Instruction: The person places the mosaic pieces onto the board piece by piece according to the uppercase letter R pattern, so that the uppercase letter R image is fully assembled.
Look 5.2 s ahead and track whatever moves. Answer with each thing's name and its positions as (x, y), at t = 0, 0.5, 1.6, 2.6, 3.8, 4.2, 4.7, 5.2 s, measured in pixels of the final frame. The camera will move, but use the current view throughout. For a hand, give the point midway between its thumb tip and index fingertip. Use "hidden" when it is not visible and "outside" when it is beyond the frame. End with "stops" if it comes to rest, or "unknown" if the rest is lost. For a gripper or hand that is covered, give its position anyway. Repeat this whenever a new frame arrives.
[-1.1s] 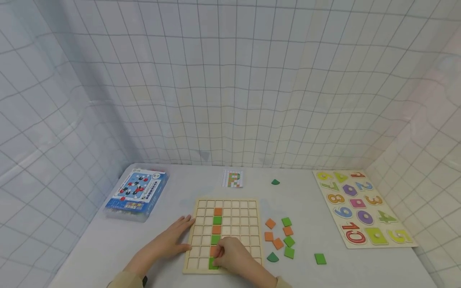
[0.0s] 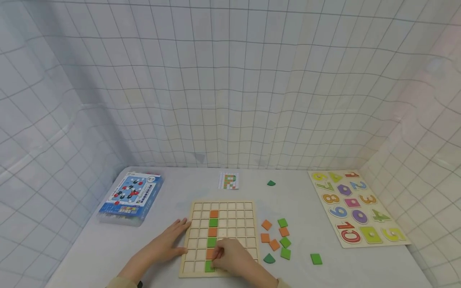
light green square tile: (282, 222) (282, 222) (282, 222) (283, 222) (264, 216) (242, 209) (227, 214) (223, 213)
right hand: (205, 263) (226, 236) (276, 212) (275, 222) (257, 214) (234, 209) (220, 212) (216, 212)

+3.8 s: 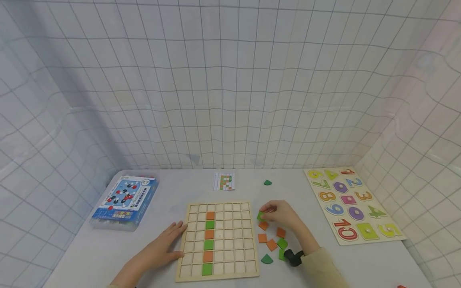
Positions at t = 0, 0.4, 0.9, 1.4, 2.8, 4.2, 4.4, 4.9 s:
light green square tile: (261, 216) (238, 210) (224, 215) (220, 214) stops
right hand: (254, 215) (230, 210) (216, 214) (212, 213) (247, 209) (272, 228) (272, 230) (273, 232)

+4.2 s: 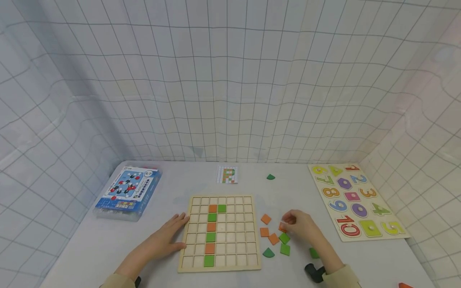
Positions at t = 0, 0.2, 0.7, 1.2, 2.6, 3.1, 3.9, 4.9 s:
orange square tile: (283, 227) (282, 227) (282, 227) (281, 225) (233, 206) stops
right hand: (275, 223) (274, 225) (275, 227) (273, 224) (226, 204) (224, 206) (225, 206) (266, 173)

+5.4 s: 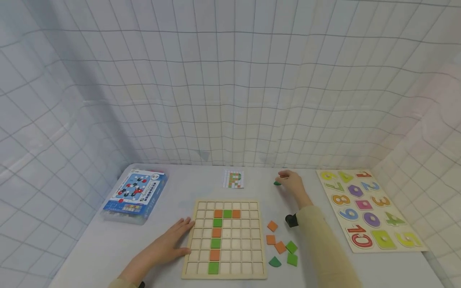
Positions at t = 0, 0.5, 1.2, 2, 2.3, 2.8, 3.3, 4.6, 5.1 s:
dark green quarter-circle tile: (277, 182) (275, 186) (275, 183) (255, 197) (247, 211) (245, 214) stops
right hand: (271, 176) (267, 186) (266, 184) (247, 199) (240, 209) (237, 213) (238, 212) (281, 236) (282, 243)

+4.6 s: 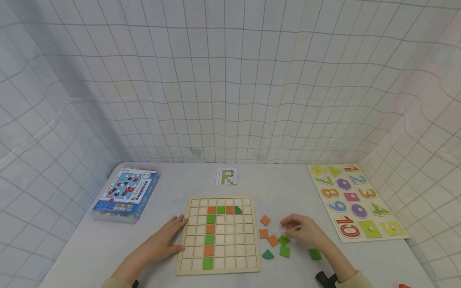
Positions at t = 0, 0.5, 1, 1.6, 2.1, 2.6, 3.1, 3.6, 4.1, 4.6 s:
light green square tile: (284, 240) (284, 240) (283, 240) (287, 241) (269, 223) (244, 213) (239, 218) stops
right hand: (273, 230) (274, 236) (274, 239) (279, 241) (263, 222) (238, 212) (232, 215) (232, 217) (232, 217) (250, 209)

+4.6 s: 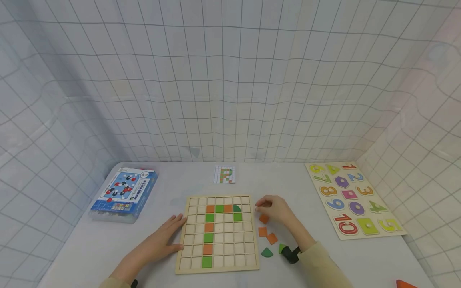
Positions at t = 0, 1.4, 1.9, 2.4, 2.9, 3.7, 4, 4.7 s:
dark green quarter-circle tile: (267, 253) (266, 253) (266, 255) (265, 248) (256, 227) (238, 227) stops
right hand: (249, 208) (256, 254) (258, 258) (257, 250) (246, 228) (232, 224) stops

